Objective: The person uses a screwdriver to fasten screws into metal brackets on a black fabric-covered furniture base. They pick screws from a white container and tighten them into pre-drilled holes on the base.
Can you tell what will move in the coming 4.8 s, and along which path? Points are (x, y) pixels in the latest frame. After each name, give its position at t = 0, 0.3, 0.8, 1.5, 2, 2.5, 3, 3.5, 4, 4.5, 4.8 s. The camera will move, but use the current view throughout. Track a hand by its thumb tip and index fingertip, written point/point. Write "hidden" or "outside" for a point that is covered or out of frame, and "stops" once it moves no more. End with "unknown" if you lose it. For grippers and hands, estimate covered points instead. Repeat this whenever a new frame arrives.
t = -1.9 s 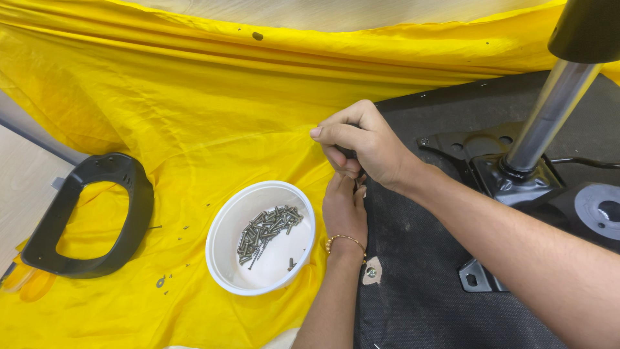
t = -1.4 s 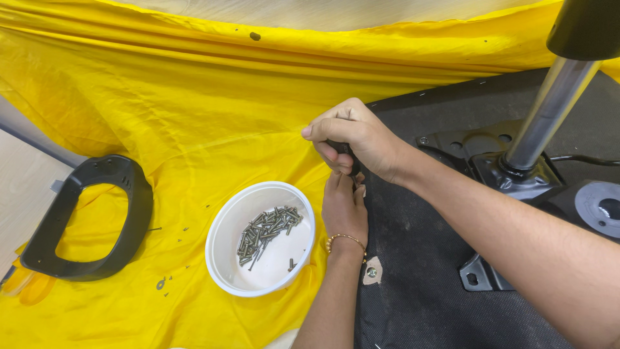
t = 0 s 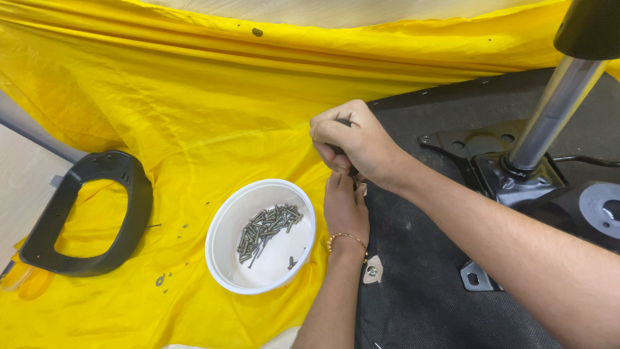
black-handled screwdriver: (345, 147) (358, 137) (341, 125) (349, 132) (335, 142) (348, 126) (353, 127) (351, 136) (338, 147) (354, 146) (370, 141)
left hand: (362, 188)/(355, 179) (363, 189)/(360, 178) (362, 182)/(355, 172) (366, 186)/(360, 179) (355, 183)/(352, 169) (358, 186)/(354, 166) (361, 188)/(357, 169) (363, 189)/(358, 182) (362, 182)/(345, 165) (368, 186)/(364, 180) (367, 187)/(365, 176)
right hand: (316, 132)/(336, 158) (342, 95)/(348, 122) (319, 120)/(317, 139) (335, 109)/(344, 139) (308, 140)/(324, 166) (322, 119)/(334, 151) (327, 122)/(337, 153) (338, 110)/(345, 143) (311, 140)/(325, 170) (327, 118)/(340, 145) (352, 107)/(367, 135)

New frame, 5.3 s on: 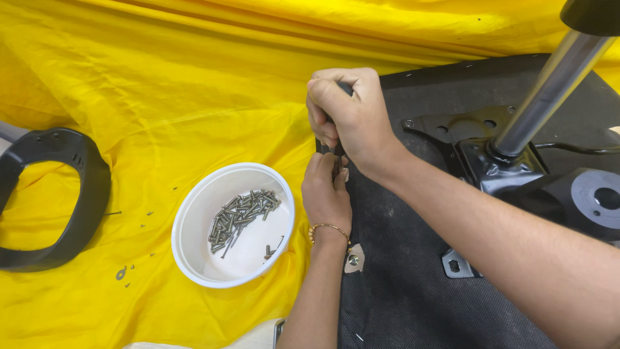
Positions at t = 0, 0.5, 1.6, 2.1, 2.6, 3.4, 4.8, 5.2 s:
black-handled screwdriver: (337, 134) (321, 107) (340, 121) (327, 114) (331, 131) (346, 102) (297, 149) (332, 121)
right hand: (313, 86)/(326, 123) (295, 97)/(298, 128) (310, 91)/(332, 122) (322, 74)/(322, 112) (295, 90)/(310, 130) (326, 61)/(318, 118) (275, 100)/(291, 158) (296, 73)/(322, 120)

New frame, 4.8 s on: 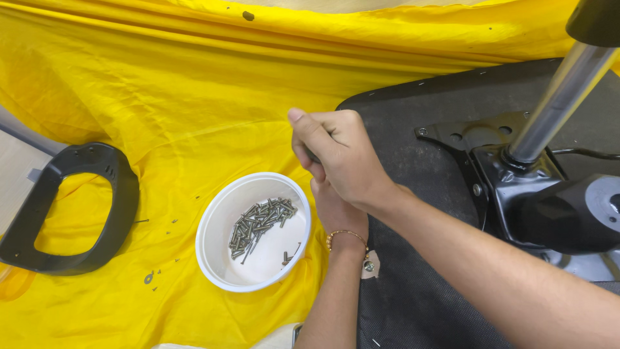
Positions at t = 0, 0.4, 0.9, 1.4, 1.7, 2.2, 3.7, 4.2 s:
black-handled screwdriver: (315, 156) (348, 130) (371, 128) (340, 126) (321, 146) (343, 115) (371, 124) (371, 125)
left hand: (355, 175)/(349, 169) (363, 180)/(355, 175) (360, 182)/(356, 177) (355, 182)/(353, 178) (356, 183)/(351, 171) (356, 181)/(352, 173) (371, 188)/(348, 172) (371, 189)/(350, 175)
right hand: (295, 112)/(309, 165) (315, 88)/(338, 130) (373, 57)/(369, 104) (340, 78)/(334, 131) (295, 110)/(313, 155) (327, 84)/(320, 137) (337, 99)/(354, 82) (354, 120)/(366, 98)

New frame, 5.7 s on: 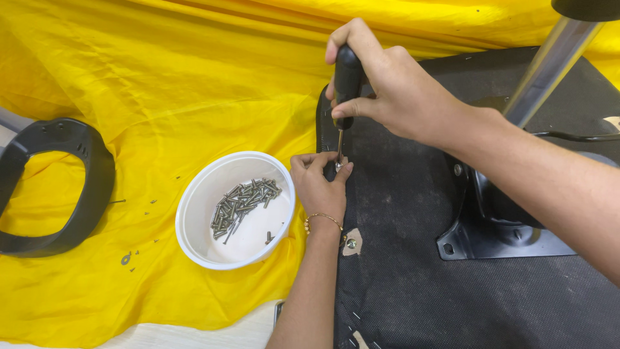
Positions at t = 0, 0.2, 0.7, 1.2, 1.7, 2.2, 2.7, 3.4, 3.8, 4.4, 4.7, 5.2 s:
black-handled screwdriver: (345, 102) (358, 96) (354, 96) (343, 104) (333, 108) (333, 103) (329, 105) (320, 118) (305, 102) (319, 122) (320, 116) (307, 110)
left hand: (351, 168)/(337, 157) (350, 167)/(336, 157) (346, 164)/(339, 159) (346, 163)/(337, 159) (346, 164)/(333, 164) (343, 161)/(333, 157) (337, 159)/(335, 151) stops
right hand: (332, 110)/(336, 61) (340, 102)/(359, 48) (332, 108)/(348, 49) (344, 129)/(333, 90) (339, 129)/(324, 87) (328, 126)/(319, 86) (307, 114)/(320, 93) (287, 95)/(308, 125) (293, 74)/(305, 114) (283, 106)/(315, 135) (286, 79)/(310, 117) (289, 81)/(305, 123)

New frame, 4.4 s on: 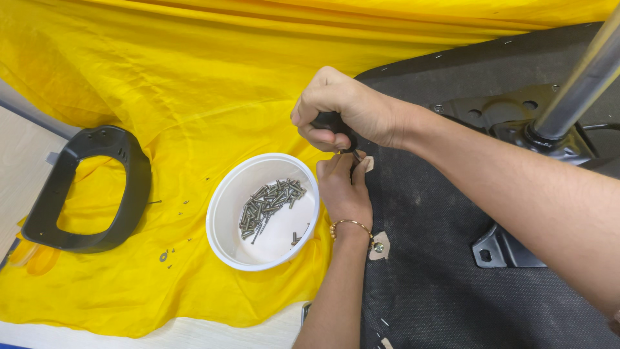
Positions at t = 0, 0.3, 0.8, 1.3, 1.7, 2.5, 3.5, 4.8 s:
black-handled screwdriver: (338, 127) (340, 120) (326, 114) (331, 115) (321, 122) (361, 115) (348, 114) (338, 112)
right hand: (300, 112)/(335, 141) (302, 83)/(329, 122) (306, 84)/(324, 128) (316, 85)/(331, 128) (300, 119)/(305, 145) (332, 76)/(358, 117) (313, 91)/(344, 125) (314, 96)/(318, 140)

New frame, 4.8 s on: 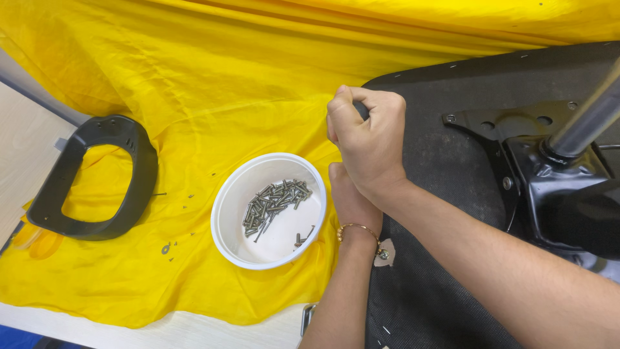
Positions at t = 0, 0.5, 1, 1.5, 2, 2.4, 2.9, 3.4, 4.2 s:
black-handled screwdriver: (360, 112) (407, 111) (382, 118) (384, 111) (359, 111) (347, 114) (387, 108) (402, 101) (378, 110)
left hand: (376, 170)/(370, 170) (382, 166)/(380, 157) (380, 166)/(380, 158) (382, 166)/(378, 160) (376, 171)/(374, 165) (380, 167)/(380, 168) (383, 164)/(379, 158) (387, 168)/(383, 159) (378, 172)/(379, 164)
right hand: (338, 95)/(338, 139) (430, 34)/(407, 82) (335, 86)/(364, 116) (360, 46)/(376, 102) (354, 65)/(350, 125) (354, 61)/(338, 122) (352, 63)/(379, 113) (418, 24)/(403, 82) (402, 56)/(371, 112)

